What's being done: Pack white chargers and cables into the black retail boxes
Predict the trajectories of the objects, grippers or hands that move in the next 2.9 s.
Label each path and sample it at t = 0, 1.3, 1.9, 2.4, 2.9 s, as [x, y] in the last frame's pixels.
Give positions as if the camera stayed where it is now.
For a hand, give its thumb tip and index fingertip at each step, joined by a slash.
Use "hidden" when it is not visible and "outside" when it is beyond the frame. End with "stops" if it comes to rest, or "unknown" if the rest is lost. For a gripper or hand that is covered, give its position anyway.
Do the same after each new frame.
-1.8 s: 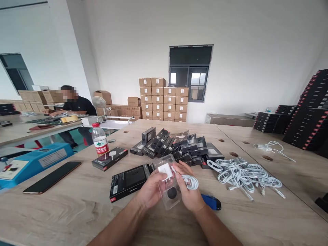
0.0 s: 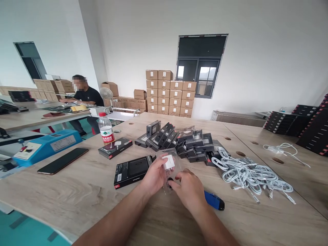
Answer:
black retail box: [133, 171] [140, 171] [145, 157] [148, 172] [173, 171]
clear plastic tray with white charger: [170, 172] [181, 156] [176, 155] [171, 157] [179, 146]
coiled white cable: hidden [172, 161] [167, 161] [161, 166] hidden
left hand: [168, 159]/[167, 153] [154, 170]/[153, 157] [157, 170]/[161, 142] [157, 176]/[165, 146] [181, 170]/[168, 137]
right hand: [172, 179]/[174, 181] [197, 154]/[197, 155] [193, 155]/[193, 149] [187, 157]/[182, 152] [191, 159]/[187, 151]

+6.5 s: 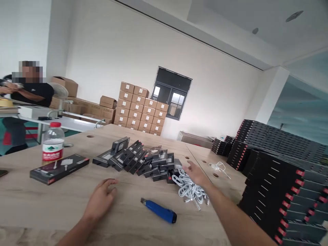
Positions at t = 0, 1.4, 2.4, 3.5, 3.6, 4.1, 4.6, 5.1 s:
blue utility knife: hidden [157, 205] [149, 196] [151, 191] [149, 192] [154, 189] [150, 197] [156, 193]
black retail box: [178, 166] [124, 174] [130, 182] [135, 211] [137, 208] [130, 179] [133, 177] [136, 178]
clear plastic wrap: hidden [128, 174] [133, 181] [137, 208] [139, 206] [133, 178] [136, 176] [139, 177]
right hand: [183, 164]/[185, 161] [160, 214]/[161, 211] [149, 203]/[149, 201] [153, 196]/[152, 190] [151, 197]/[150, 190] [153, 195]/[153, 194] [147, 199]/[148, 202] [153, 190]/[154, 197]

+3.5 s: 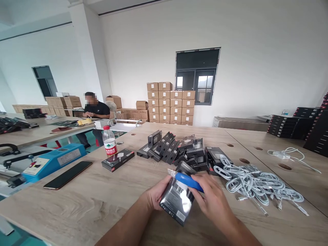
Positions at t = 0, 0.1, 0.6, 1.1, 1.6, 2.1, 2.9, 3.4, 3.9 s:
blue utility knife: [188, 181] [185, 182] [192, 178] [188, 187] [195, 183] [200, 186] [194, 185] [193, 185] [194, 177]
black retail box: [178, 195] [180, 192] [168, 165] [170, 164] [173, 165] [168, 168] [165, 164] [173, 169] [187, 181]
clear plastic wrap: [178, 195] [180, 192] [168, 165] [170, 164] [174, 165] [169, 168] [165, 164] [173, 169] [186, 181]
left hand: [172, 167]/[186, 183] [174, 168]/[188, 185] [166, 167]/[171, 160] [176, 176]/[175, 158] [179, 178]/[178, 160] [160, 158]/[171, 160] [154, 157]/[165, 154] [165, 161]/[178, 162] [179, 167]/[194, 177]
right hand: [192, 186]/[190, 179] [190, 186]/[188, 180] [192, 184]/[192, 183] [186, 187]/[188, 190] [191, 178]/[194, 185] [200, 187]/[203, 190] [194, 188]/[195, 188] [191, 185]/[193, 187] [193, 180]/[196, 181]

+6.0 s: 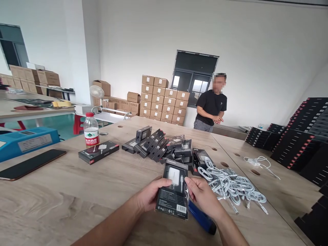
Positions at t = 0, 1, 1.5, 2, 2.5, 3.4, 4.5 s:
black retail box: [174, 189] [177, 191] [170, 196] [176, 184] [167, 178] [176, 188] [191, 172]
clear plastic wrap: [174, 189] [177, 191] [170, 196] [176, 184] [167, 178] [172, 184] [178, 194]
left hand: [171, 181]/[178, 186] [174, 191]/[181, 182] [168, 193]/[175, 186] [170, 186]/[176, 177] [163, 166]/[169, 168] [160, 161]/[160, 168] [180, 194]/[176, 198]
right hand: [185, 177]/[191, 194] [192, 169]/[196, 184] [187, 179]/[181, 172] [179, 176]/[175, 178] [179, 185]/[173, 177] [182, 178]/[180, 170] [198, 167]/[192, 169]

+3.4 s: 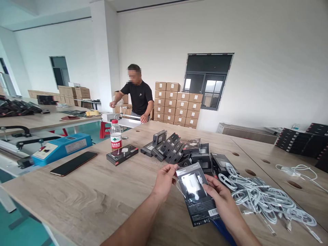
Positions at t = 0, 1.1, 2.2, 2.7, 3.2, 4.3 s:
black retail box: [197, 193] [212, 178] hidden hidden [186, 175] [180, 187]
clear plastic wrap: [192, 188] [199, 199] outside hidden hidden hidden
left hand: [179, 164]/[179, 171] [202, 200]/[198, 204] unknown
right hand: [203, 183]/[200, 175] [220, 173]/[213, 174] outside unknown

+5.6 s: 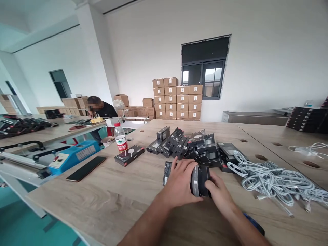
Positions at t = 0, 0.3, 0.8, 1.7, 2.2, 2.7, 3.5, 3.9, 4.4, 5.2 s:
black retail box: [189, 178] [182, 174] [174, 173] [153, 179] stops
clear plastic tray with white charger: hidden hidden [202, 171] [190, 166] [191, 166] [192, 167] [193, 170] [193, 169] [191, 174] [191, 177]
coiled white cable: hidden hidden [200, 179] [190, 179] [189, 180] [190, 180] [205, 173] [218, 171] [213, 181] [211, 189]
left hand: [202, 202]/[200, 165] [197, 188]/[193, 160] [194, 191]/[187, 155] [192, 167]/[194, 163] [193, 165]/[191, 155] [196, 167]/[191, 154] [195, 171]/[195, 165] [197, 181]/[197, 166] [195, 182]/[195, 165] [191, 178]/[193, 166]

